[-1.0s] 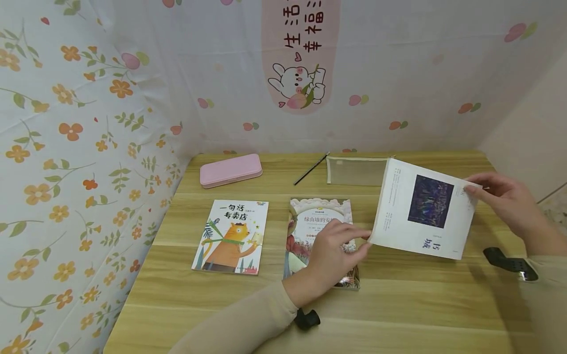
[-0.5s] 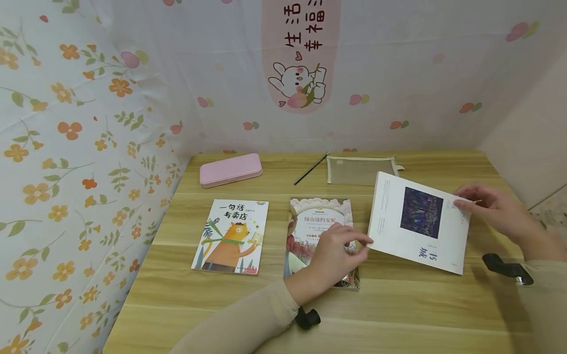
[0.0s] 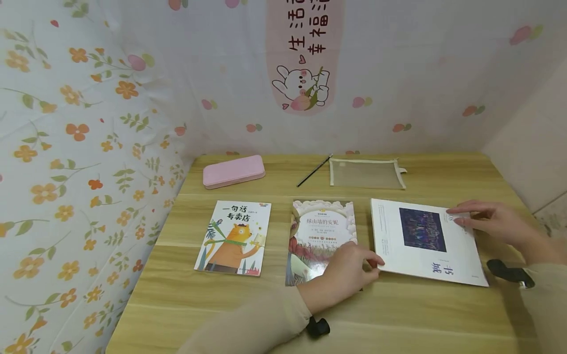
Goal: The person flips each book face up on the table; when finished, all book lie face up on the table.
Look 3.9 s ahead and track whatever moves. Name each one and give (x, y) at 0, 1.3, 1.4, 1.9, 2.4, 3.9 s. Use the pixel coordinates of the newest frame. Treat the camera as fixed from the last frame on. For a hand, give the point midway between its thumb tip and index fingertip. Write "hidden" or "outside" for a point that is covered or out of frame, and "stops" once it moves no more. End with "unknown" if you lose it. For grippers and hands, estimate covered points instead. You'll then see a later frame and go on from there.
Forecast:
left hand: (384, 267) (367, 231) (369, 230) (372, 231) (372, 234) (380, 264)
right hand: (458, 217) (458, 252) (461, 257) (466, 268) (470, 263) (453, 221)

